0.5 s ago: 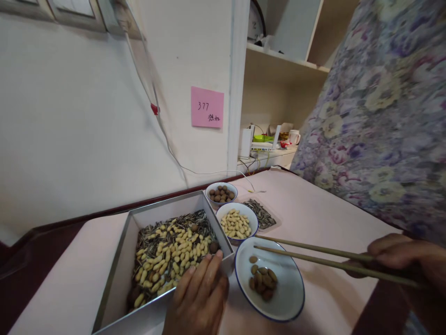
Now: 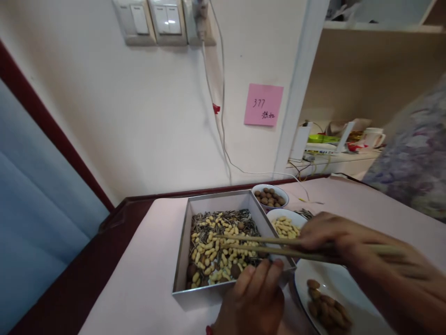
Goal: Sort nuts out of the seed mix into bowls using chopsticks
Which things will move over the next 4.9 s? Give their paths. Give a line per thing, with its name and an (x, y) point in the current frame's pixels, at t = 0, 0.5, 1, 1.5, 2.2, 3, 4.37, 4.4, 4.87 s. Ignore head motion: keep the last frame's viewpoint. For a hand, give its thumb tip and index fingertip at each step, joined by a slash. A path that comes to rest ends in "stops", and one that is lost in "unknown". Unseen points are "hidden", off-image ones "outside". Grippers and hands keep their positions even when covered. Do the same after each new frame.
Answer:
pair of wooden chopsticks: (307, 248) (227, 238) (236, 232) (232, 237) (233, 246) (229, 246) (225, 250) (225, 250) (230, 248)
left hand: (281, 290)/(281, 287) (278, 285)/(277, 286) (278, 285)/(282, 279) (281, 285)/(277, 284) (281, 283)/(282, 276) (282, 284)/(283, 279) (281, 283)/(281, 272) (281, 282)/(281, 273) (281, 286)/(280, 277)
right hand: (334, 235)/(307, 242) (228, 225)/(234, 245) (240, 220)/(237, 237) (232, 224)/(237, 244) (233, 231)/(248, 257) (226, 233)/(238, 254) (225, 236)/(236, 257) (225, 236)/(236, 257) (230, 233)/(242, 256)

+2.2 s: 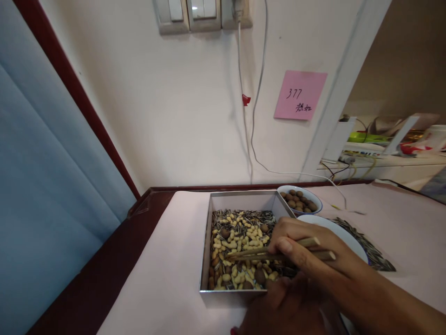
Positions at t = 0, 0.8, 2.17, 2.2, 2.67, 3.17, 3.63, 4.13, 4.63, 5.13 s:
pair of wooden chopsticks: (275, 253) (268, 251) (263, 254) (262, 254) (269, 254) (271, 256) (433, 292) (353, 273) (299, 260) (260, 251)
brown almond: hidden hidden hidden hidden hidden (229, 258) (270, 245) hidden hidden hidden
left hand: (322, 301)/(320, 291) (325, 302)/(322, 295) (326, 302)/(319, 287) (325, 301)/(319, 288) (325, 306)/(318, 293) (325, 304)/(320, 288) (317, 312)/(315, 304) (317, 312)/(318, 306) (321, 313)/(316, 303) (319, 310)/(319, 307)
right hand: (280, 236)/(292, 267) (266, 237)/(277, 261) (263, 240)/(274, 264) (263, 239)/(274, 264) (271, 238)/(281, 265) (276, 237)/(286, 267) outside unknown

